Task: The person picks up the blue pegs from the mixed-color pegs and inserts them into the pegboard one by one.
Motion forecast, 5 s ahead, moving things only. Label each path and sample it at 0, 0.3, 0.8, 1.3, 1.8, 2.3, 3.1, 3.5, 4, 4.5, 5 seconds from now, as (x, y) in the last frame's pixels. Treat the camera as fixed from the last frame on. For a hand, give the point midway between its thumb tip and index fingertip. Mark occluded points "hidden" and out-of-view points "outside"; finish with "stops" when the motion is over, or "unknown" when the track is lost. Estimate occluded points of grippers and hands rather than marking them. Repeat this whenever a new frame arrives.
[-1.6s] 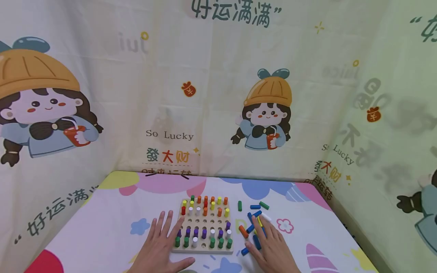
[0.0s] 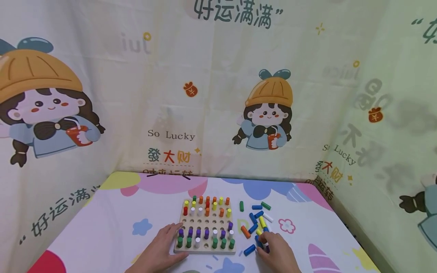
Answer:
blue peg: (259, 242) (258, 241) (257, 243) (256, 239) (245, 237) (236, 231) (226, 226) (221, 226) (215, 225) (209, 224) (204, 223)
right hand: (257, 250) (257, 250) (259, 250) (256, 248) (246, 243) (237, 238) (227, 234) (221, 233) (214, 232) (209, 232) (204, 230)

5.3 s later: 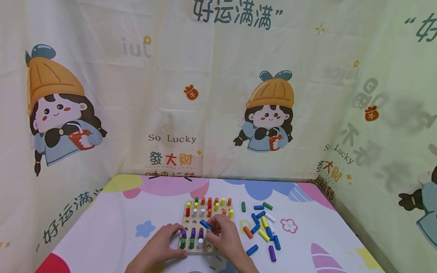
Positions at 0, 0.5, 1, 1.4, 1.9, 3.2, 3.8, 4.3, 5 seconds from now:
blue peg: (206, 224) (201, 223) (199, 223) (196, 221) (194, 220) (188, 221) stops
right hand: (205, 232) (201, 230) (199, 229) (196, 226) (194, 224) (188, 221) (185, 219) (186, 221) (196, 229)

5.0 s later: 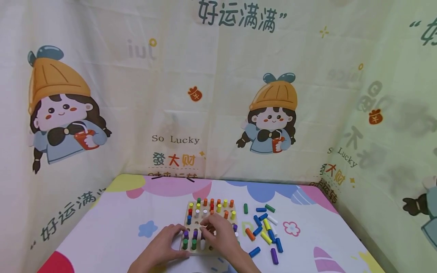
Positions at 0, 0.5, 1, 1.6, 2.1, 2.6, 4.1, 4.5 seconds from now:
right hand: (199, 230) (204, 236) (211, 238) (225, 237) (238, 237) (248, 239) (253, 252) (253, 253)

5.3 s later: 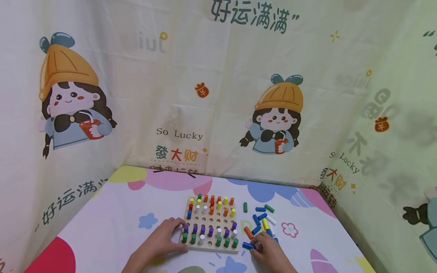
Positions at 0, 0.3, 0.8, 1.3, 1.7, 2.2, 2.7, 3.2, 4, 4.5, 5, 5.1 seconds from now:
blue peg: (249, 246) (249, 245) (250, 238) (246, 230) (241, 227) (234, 226) (227, 226) (221, 225) (216, 223) (211, 222) stops
right hand: (250, 253) (250, 251) (251, 244) (246, 237) (240, 233) (233, 232) (226, 231) (220, 230) (214, 229) (210, 227) stops

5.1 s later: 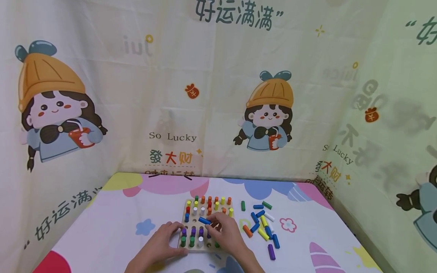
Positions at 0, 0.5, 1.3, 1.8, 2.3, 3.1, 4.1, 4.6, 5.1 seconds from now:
blue peg: (205, 221) (202, 220) (201, 220) (200, 219) (199, 218) (199, 221) (197, 219) stops
right hand: (204, 227) (201, 226) (200, 226) (200, 224) (198, 224) (198, 222) stops

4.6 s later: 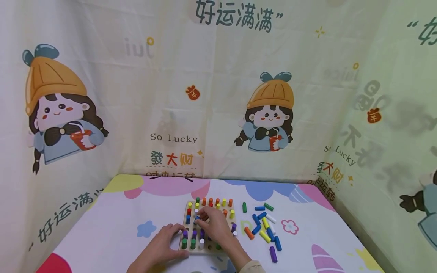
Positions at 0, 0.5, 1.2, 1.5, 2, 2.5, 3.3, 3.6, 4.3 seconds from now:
right hand: (195, 221) (197, 221) (202, 225) (206, 226) (211, 227) (219, 226) (231, 227) (236, 227) (246, 228)

